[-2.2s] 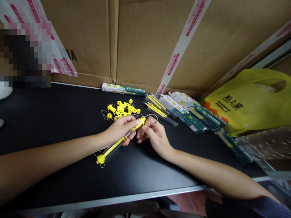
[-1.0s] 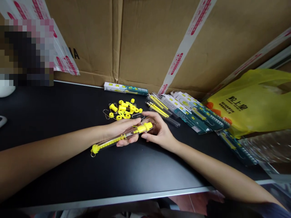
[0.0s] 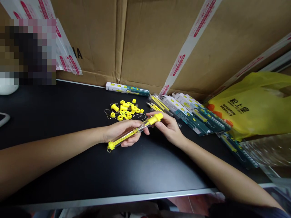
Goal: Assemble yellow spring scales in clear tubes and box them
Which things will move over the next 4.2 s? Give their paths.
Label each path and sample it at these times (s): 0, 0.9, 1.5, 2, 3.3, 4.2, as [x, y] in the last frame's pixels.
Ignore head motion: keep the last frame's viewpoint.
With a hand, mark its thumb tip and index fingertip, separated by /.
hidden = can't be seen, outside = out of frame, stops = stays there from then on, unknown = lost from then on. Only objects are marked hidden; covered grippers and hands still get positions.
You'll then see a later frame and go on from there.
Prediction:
assembled yellow spring scale in clear tube: [135, 131] [159, 128] [162, 124] [168, 117] [155, 119] [162, 114]
left hand: [142, 124]/[146, 134] [152, 150]/[153, 141] [149, 152]/[153, 128] [147, 151]/[146, 146] [148, 162]/[150, 162] [143, 137]/[147, 132]
right hand: [155, 122]/[148, 116] [174, 104]/[162, 109] [177, 101]/[163, 112] [184, 94]/[171, 105] [159, 115]/[153, 105] [169, 103]/[164, 104]

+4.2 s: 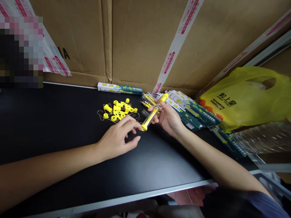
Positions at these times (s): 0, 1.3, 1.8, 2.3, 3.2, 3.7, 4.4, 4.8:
assembled yellow spring scale in clear tube: [155, 112] [150, 115] [152, 111] [157, 108] [156, 109] [143, 119] [136, 112] [135, 111]
left hand: [137, 137]/[141, 132] [140, 148]/[145, 148] [143, 151]/[142, 153] unknown
right hand: [161, 101]/[157, 102] [153, 109]/[153, 106] [156, 107]/[156, 103] [158, 103]/[158, 100] [159, 104]/[159, 101] [147, 125]/[143, 113] [180, 99]/[186, 97] [177, 101]/[186, 98]

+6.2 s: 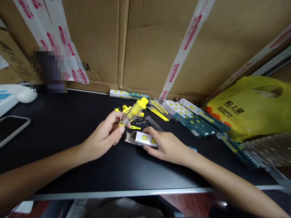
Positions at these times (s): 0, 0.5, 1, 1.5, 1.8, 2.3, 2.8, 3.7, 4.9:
assembled yellow spring scale in clear tube: [130, 115] [131, 128] [137, 137] [135, 135] [131, 132] [128, 141] [135, 151] [141, 134] [141, 145]
white and teal product box: [161, 143] [163, 142] [172, 145] [172, 143] [172, 141] [173, 145] [169, 154] [172, 144] [170, 154]
left hand: [124, 127]/[128, 120] [130, 135]/[133, 131] [135, 144]/[137, 141] [133, 142]/[135, 139] [129, 137]/[133, 134] [127, 145]/[131, 140] [132, 152]/[136, 147] [123, 133]/[121, 130] [129, 138]/[129, 139]
right hand: [146, 146]/[142, 133] [147, 141]/[140, 132] [139, 142]/[145, 128] [146, 140]/[146, 125] [149, 140]/[149, 124] [147, 148]/[144, 132] [140, 158]/[139, 150] [149, 142]/[142, 133] [144, 151]/[138, 141]

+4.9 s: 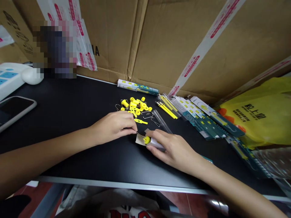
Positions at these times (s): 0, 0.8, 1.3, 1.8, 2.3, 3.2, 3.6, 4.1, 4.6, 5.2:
white and teal product box: [178, 153] [177, 155] [177, 153] [177, 153] [176, 151] [149, 131] [150, 132] [149, 134] [149, 135] [149, 137]
left hand: [136, 132]/[136, 133] [146, 146]/[145, 147] [144, 144]/[143, 144] [145, 146]/[144, 150] [144, 148]/[145, 133] [123, 104]/[127, 101] [124, 104]/[127, 104] [125, 104]/[126, 101] [124, 103]/[133, 99] [126, 107]/[134, 101]
right hand: [150, 147]/[145, 136] [147, 153]/[149, 140] [146, 153]/[148, 140] [146, 153]/[147, 141] [146, 147]/[150, 137] [149, 141]/[147, 128] [149, 140]/[147, 129] [148, 143]/[146, 131] [148, 143]/[146, 131] [148, 145]/[145, 133]

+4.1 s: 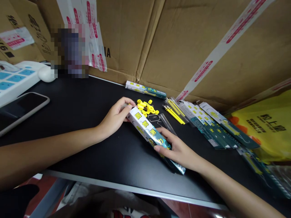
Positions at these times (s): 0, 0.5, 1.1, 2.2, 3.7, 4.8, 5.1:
white and teal product box: [156, 138] [156, 138] [155, 141] [157, 142] [154, 116] [144, 92] [145, 93]
left hand: [134, 105]/[134, 103] [132, 104]/[141, 101] [134, 109]/[142, 103] [140, 118]/[145, 100] [123, 93]/[125, 90] [123, 90]/[123, 88] [125, 90]/[124, 88]
right hand: [154, 147]/[152, 134] [155, 147]/[152, 134] [154, 149]/[151, 137] [155, 148]/[152, 138] [188, 128]/[166, 115] [163, 95]/[168, 94] [162, 100]/[164, 96]

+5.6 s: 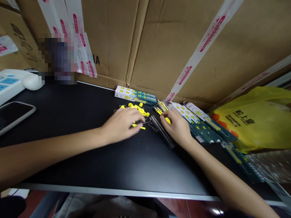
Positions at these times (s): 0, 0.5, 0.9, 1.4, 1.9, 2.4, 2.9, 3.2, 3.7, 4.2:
yellow scale rod with spring: [164, 116] [164, 116] [164, 116] [163, 114] [164, 112] [159, 112] [160, 111] [152, 120] [148, 132] [147, 134]
empty clear plastic tube: [163, 131] [162, 121] [164, 121] [166, 124] [166, 124] [162, 120] [162, 119] stops
left hand: [139, 123]/[141, 122] [140, 136]/[143, 138] [140, 136]/[142, 138] [140, 136]/[142, 138] [140, 137]/[142, 139] [140, 137]/[142, 139] [140, 137]/[142, 138] [138, 130]/[146, 127] [138, 129]/[136, 131] [141, 136]/[138, 135]
right hand: [161, 115]/[161, 116] [161, 125]/[163, 123] [161, 123]/[164, 121] [166, 119]/[168, 120] [169, 117]/[170, 119] [162, 117]/[163, 121] [162, 116]/[163, 119] [157, 124]/[158, 128] [155, 132]/[159, 139] [150, 135]/[157, 141]

